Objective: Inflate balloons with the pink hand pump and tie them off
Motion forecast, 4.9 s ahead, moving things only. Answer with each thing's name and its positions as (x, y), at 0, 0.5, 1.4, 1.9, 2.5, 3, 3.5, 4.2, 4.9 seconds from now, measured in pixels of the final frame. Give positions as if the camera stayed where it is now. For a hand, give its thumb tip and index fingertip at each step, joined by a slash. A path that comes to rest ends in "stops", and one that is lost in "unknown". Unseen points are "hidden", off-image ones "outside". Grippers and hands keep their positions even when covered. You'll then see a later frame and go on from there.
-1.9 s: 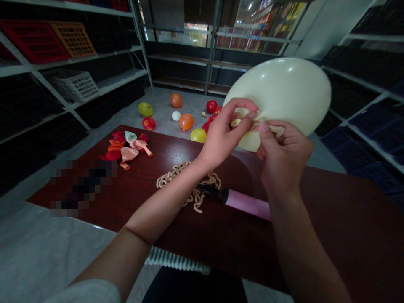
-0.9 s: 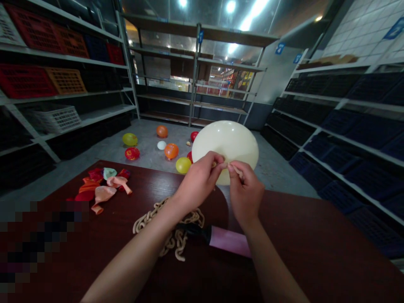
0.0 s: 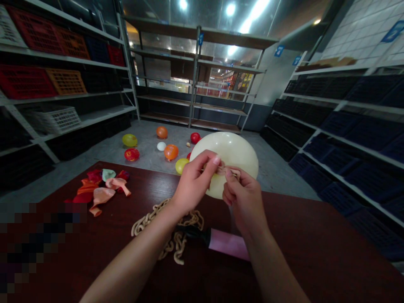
cream inflated balloon: (225, 159) (226, 145) (220, 147) (223, 147) (222, 150) (219, 140) (228, 149) (227, 153) (227, 144)
beige balloon tie: (224, 169) (225, 168) (225, 169) (227, 169) (226, 169) (225, 170) (223, 170) (199, 163) (200, 162)
left hand: (219, 158)/(218, 165) (228, 174)/(229, 160) (224, 173)/(223, 153) (223, 167)/(232, 165) (227, 174)/(231, 164) (227, 170)/(221, 175) (220, 164)/(213, 164) (186, 135)/(186, 151) (185, 134)/(186, 152)
right hand: (225, 168)/(222, 172) (229, 172)/(226, 171) (232, 167)/(229, 174) (229, 167)/(226, 174) (225, 171)/(229, 176) (232, 167)/(226, 178) (233, 166)/(225, 179) (208, 175)/(207, 190) (211, 174)/(211, 188)

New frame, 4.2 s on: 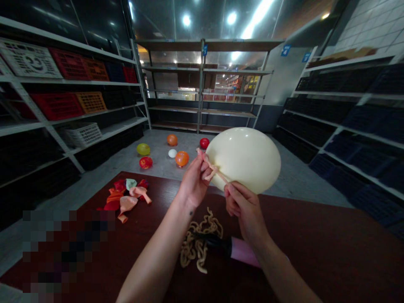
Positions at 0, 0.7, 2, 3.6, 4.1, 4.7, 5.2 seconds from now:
cream inflated balloon: (243, 161) (243, 153) hidden (157, 175) stops
pink hand pump: (242, 251) (242, 251) hidden (221, 251) (224, 267) (238, 244) (234, 245)
peach balloon: (128, 204) (128, 204) (128, 204) (128, 204) (157, 218) (203, 195) (210, 205)
right hand: (227, 184)/(226, 198) (230, 182)/(231, 196) (256, 172)/(247, 174) (215, 254)/(214, 232) (211, 232)/(205, 223) (229, 210)/(218, 212) (228, 209)/(215, 215)

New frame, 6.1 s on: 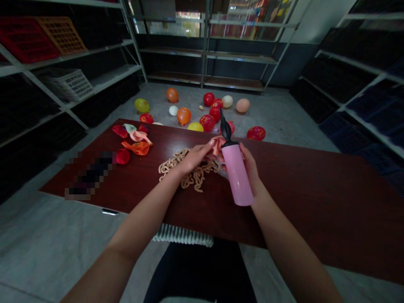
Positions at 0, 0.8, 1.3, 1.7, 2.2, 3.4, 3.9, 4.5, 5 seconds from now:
pink hand pump: (236, 171) (237, 174) (230, 183) (227, 185) (228, 184) (229, 184) (221, 187) (205, 171) (219, 179)
peach balloon: (217, 145) (211, 145) (180, 134) (185, 132) (193, 135) (191, 136) (182, 139) (172, 145) (141, 143)
left hand: (214, 139)/(218, 154) (213, 147)/(214, 147) (184, 126)/(186, 126) (186, 126)/(189, 127) (197, 129)/(201, 138) (197, 129)/(210, 135) (191, 124)/(204, 131) (189, 133)/(191, 134) unknown
right hand: (238, 141)/(222, 145) (232, 145)/(219, 153) (217, 156)/(204, 157) (213, 157)/(204, 165) (215, 156)/(204, 162) (216, 156)/(204, 159) (208, 166)/(204, 163) (206, 183)/(209, 161) (228, 192)/(226, 172)

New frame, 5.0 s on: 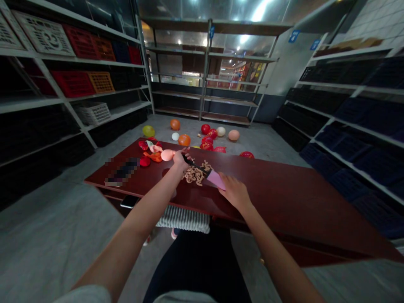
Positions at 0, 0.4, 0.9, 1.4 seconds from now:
pink hand pump: (213, 178) (215, 178) (218, 173) (223, 168)
peach balloon: (163, 150) (145, 146) (152, 143) (182, 113)
right hand: (220, 187)/(218, 173) (221, 185)/(217, 171) (219, 179)/(223, 165) (221, 175)/(226, 168)

